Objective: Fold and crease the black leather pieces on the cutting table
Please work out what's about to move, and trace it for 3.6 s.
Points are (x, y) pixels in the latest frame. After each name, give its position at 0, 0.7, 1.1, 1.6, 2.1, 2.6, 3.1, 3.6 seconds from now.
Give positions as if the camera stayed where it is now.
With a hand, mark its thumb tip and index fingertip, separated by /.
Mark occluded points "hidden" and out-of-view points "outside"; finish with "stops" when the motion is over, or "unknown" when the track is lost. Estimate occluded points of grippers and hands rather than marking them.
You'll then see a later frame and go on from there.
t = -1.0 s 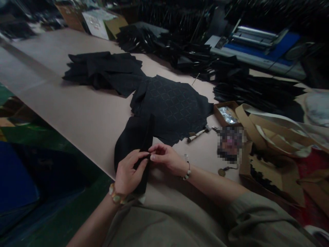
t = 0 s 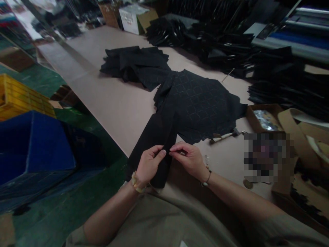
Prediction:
black leather piece: (153, 144) (155, 143) (155, 144) (156, 143) (157, 141) (155, 140) (162, 140) (163, 142)
small dark tab: hidden hidden hidden hidden hidden (169, 155) (170, 157) (169, 161)
left hand: (167, 151)/(169, 149) (167, 150)/(170, 147) (170, 154)/(170, 149) (172, 156)/(171, 152) (171, 156)/(169, 153) (167, 160)/(168, 158) (164, 161)/(165, 161) (165, 169)/(165, 169)
right hand: (170, 152)/(170, 151) (171, 150)/(171, 148) (170, 154)/(171, 151) (171, 156)/(172, 153) (170, 154)/(171, 151) (173, 156)/(170, 151) (177, 161)/(172, 162) (177, 168)/(171, 169)

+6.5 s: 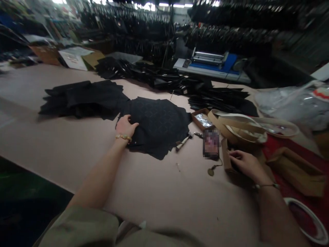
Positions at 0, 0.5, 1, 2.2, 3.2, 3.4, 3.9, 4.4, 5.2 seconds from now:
black leather piece: (144, 127) (145, 116) (121, 147) stops
left hand: (137, 123)/(130, 116) (128, 119)/(126, 118) (102, 148)/(103, 148) (103, 149)/(102, 149) stops
right hand: (228, 155)/(227, 156) (229, 155)/(228, 154) (236, 145)/(235, 142) (221, 144)/(218, 145) (221, 143)/(219, 144) (220, 143)/(218, 144) (219, 144)/(215, 143) (215, 145)/(211, 145) (218, 144)/(216, 145)

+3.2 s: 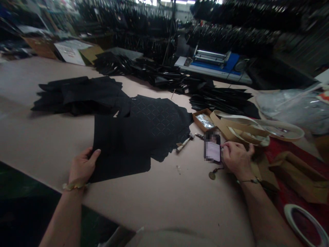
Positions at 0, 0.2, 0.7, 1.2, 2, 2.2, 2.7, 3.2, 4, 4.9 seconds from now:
right hand: (224, 146)/(222, 147) (223, 147)/(220, 147) (222, 147)/(218, 146) (218, 148)/(214, 147) (222, 148)/(218, 148) stops

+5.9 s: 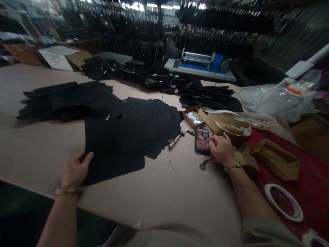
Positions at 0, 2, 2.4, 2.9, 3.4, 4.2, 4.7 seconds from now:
black leather piece: (114, 149) hidden (118, 182) (122, 173) (128, 172) stops
right hand: (210, 141)/(208, 142) (197, 143)/(194, 142) (138, 169)/(138, 165) (145, 172)/(145, 166) (146, 169)/(147, 163) (146, 167)/(149, 167) (144, 171)/(143, 168)

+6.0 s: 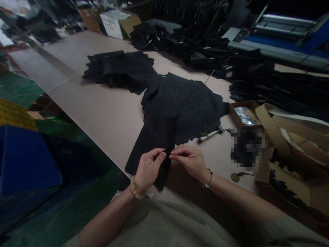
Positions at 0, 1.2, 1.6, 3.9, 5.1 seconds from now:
black leather piece: (153, 148) (166, 142) (166, 141) (118, 62) (118, 62)
black leather piece: hidden hidden hidden (98, 107) (147, 149)
left hand: (166, 152)/(169, 151) (165, 163)/(169, 161) (164, 162)/(168, 162) (119, 125)/(121, 119) (164, 152)/(165, 147)
right hand: (169, 157)/(171, 155) (180, 161)/(175, 162) (180, 161)/(175, 163) (283, 172)/(285, 175) (170, 149)/(171, 145)

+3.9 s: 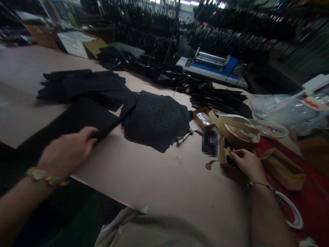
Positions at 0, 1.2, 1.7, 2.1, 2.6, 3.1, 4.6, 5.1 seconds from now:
black leather piece: (72, 129) (135, 162) (134, 167) (134, 168) (135, 168) (137, 166) (132, 153) (129, 155)
left hand: (100, 145)/(100, 138) (150, 160)/(151, 156) (149, 159)/(150, 156) (149, 159)/(150, 156) (150, 159)/(148, 157) (162, 166)/(151, 157) unknown
right hand: (232, 152)/(233, 154) (156, 155)/(156, 153) (238, 152)/(239, 151) (241, 154)/(243, 150) (159, 141)/(159, 140) (145, 132)/(145, 130) (144, 143)/(141, 140) (146, 129)/(147, 125)

